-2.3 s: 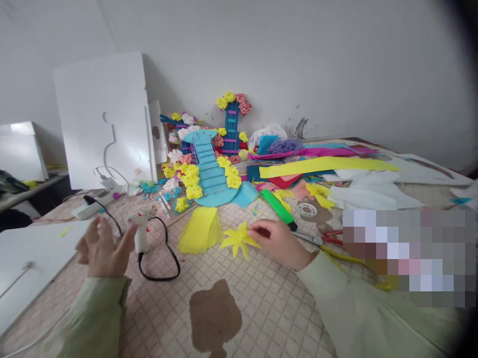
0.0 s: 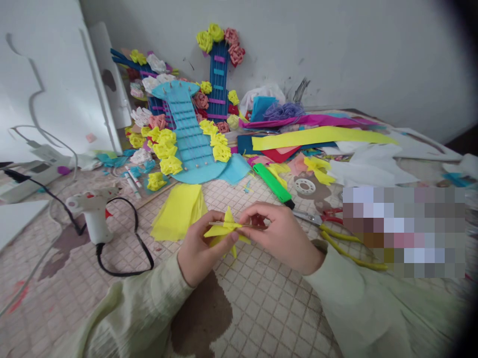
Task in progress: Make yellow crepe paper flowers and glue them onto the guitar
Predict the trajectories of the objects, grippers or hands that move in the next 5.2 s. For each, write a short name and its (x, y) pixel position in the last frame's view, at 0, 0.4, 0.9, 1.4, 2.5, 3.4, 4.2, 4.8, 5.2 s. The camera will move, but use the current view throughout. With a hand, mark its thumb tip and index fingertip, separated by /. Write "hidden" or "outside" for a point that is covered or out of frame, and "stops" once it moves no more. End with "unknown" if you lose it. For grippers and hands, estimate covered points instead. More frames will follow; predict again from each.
yellow crepe paper flower: (227, 229) (227, 227) (215, 214) (240, 233) (236, 233) (235, 242) (241, 240) (238, 241) (238, 238)
thin wooden toothpick: (249, 228) (248, 225) (249, 213) (261, 213) (243, 218) (231, 222) (236, 222) (243, 223) (237, 222)
left hand: (238, 233)/(232, 225) (238, 232)/(229, 224) (219, 216)/(212, 205) (243, 245)/(237, 229) (235, 227)/(235, 225) (235, 224)/(238, 224) (239, 232)/(239, 218) (239, 230)/(244, 231) (234, 227)/(241, 225)
right hand: (239, 229)/(241, 228) (239, 227)/(238, 218) (252, 218)/(250, 216) (247, 228)/(252, 230) (250, 219)/(245, 232) (246, 226)/(232, 226) (243, 223)/(239, 224) (243, 225)/(240, 224) (242, 225)/(235, 228)

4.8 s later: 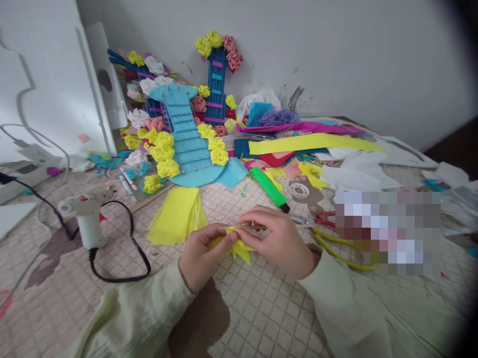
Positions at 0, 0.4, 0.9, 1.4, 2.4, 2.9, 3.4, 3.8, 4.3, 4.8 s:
yellow crepe paper flower: (237, 245) (236, 241) (233, 238) (232, 236) (232, 229) (232, 231) (235, 229) (240, 229) stops
white hot glue gun: (87, 215) (87, 215) (87, 215) (87, 215) (81, 218) (2, 212) (110, 249) (202, 281) (203, 280) (199, 276)
left hand: (237, 234)/(241, 234) (233, 231)/(239, 229) (233, 232)/(237, 227) (233, 233)/(230, 226) (83, 233)/(54, 232) (54, 220)/(55, 222) unknown
right hand: (241, 229)/(238, 228) (240, 229)/(234, 232) (238, 229)/(235, 225) (241, 228)/(234, 229) (245, 221)/(241, 226) stops

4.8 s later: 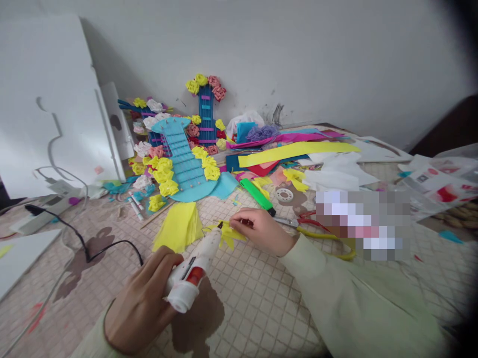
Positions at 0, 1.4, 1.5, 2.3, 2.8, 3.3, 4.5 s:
yellow crepe paper flower: (228, 233) (228, 234) (228, 234) (224, 234) (223, 233) (222, 232) (273, 221)
white hot glue gun: (193, 271) (192, 271) (193, 271) (122, 247) (91, 237) (95, 239) (95, 239)
right hand: (231, 223)/(230, 229) (231, 224)/(229, 230) (231, 224)/(229, 229) (233, 223)/(229, 229) (233, 224)/(229, 228) (232, 222)/(229, 227) (283, 208)/(277, 209)

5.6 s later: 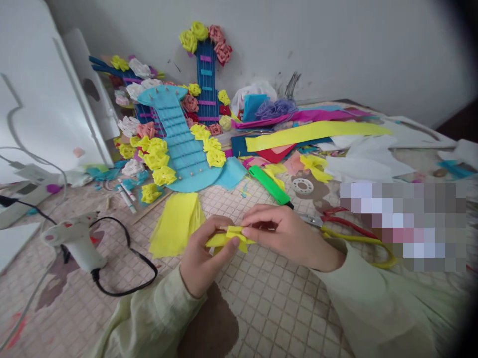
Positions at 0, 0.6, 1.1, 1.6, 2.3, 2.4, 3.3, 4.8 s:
yellow crepe paper flower: (232, 237) (229, 240) (229, 239) (227, 238) (231, 234) (231, 229) (239, 236) (231, 247)
thin wooden toothpick: (245, 228) (248, 232) (254, 232) (251, 232) (254, 226) (252, 221) hidden hidden
left hand: (237, 237)/(235, 235) (238, 245)/(239, 235) (238, 246)/(240, 235) (238, 245)/(241, 233) (237, 238)/(233, 227) (234, 234)/(228, 223) (240, 240)/(232, 220) (233, 241)/(232, 241)
right hand: (244, 231)/(237, 233) (244, 238)/(241, 236) (248, 236)/(244, 234) (246, 235)/(243, 234) (249, 230)/(246, 223) (255, 223)/(250, 218) (248, 233)/(247, 216) (227, 237)/(235, 239)

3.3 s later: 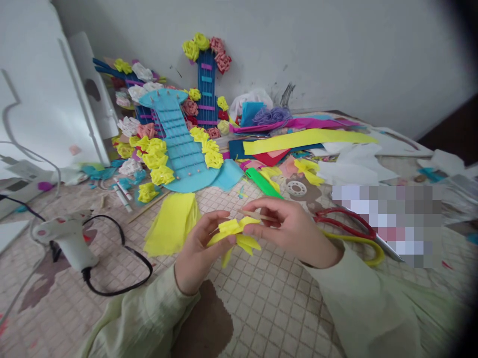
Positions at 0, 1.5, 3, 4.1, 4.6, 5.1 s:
yellow crepe paper flower: (235, 232) (227, 242) (228, 238) (227, 239) (231, 239) (232, 238)
left hand: (236, 236)/(229, 217) (230, 235)/(229, 236) (224, 228)/(224, 222) (223, 228)/(224, 222) (227, 235)/(230, 225) (226, 233)/(230, 222)
right hand: (245, 228)/(243, 213) (224, 231)/(231, 234) (240, 223)/(225, 220) (235, 226)/(224, 219) (231, 228)/(227, 219) (233, 226)/(229, 218)

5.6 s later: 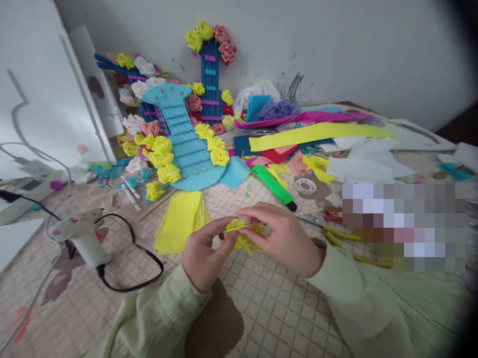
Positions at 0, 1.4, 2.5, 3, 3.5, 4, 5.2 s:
yellow crepe paper flower: (240, 234) (236, 225) (235, 228) (234, 224) (239, 223) (241, 222) (241, 217)
white hot glue gun: (81, 236) (81, 236) (81, 236) (81, 236) (81, 236) (56, 243) (227, 284)
left hand: (237, 234)/(239, 220) (239, 232)/(231, 210) (235, 232)/(233, 213) (233, 228)/(228, 206) (77, 254)/(33, 255) (93, 249)/(86, 250) (217, 299)/(220, 283)
right hand: (242, 228)/(237, 219) (245, 226)/(238, 226) (243, 229)/(238, 228) (244, 226)/(238, 226) (250, 217)/(245, 220) stops

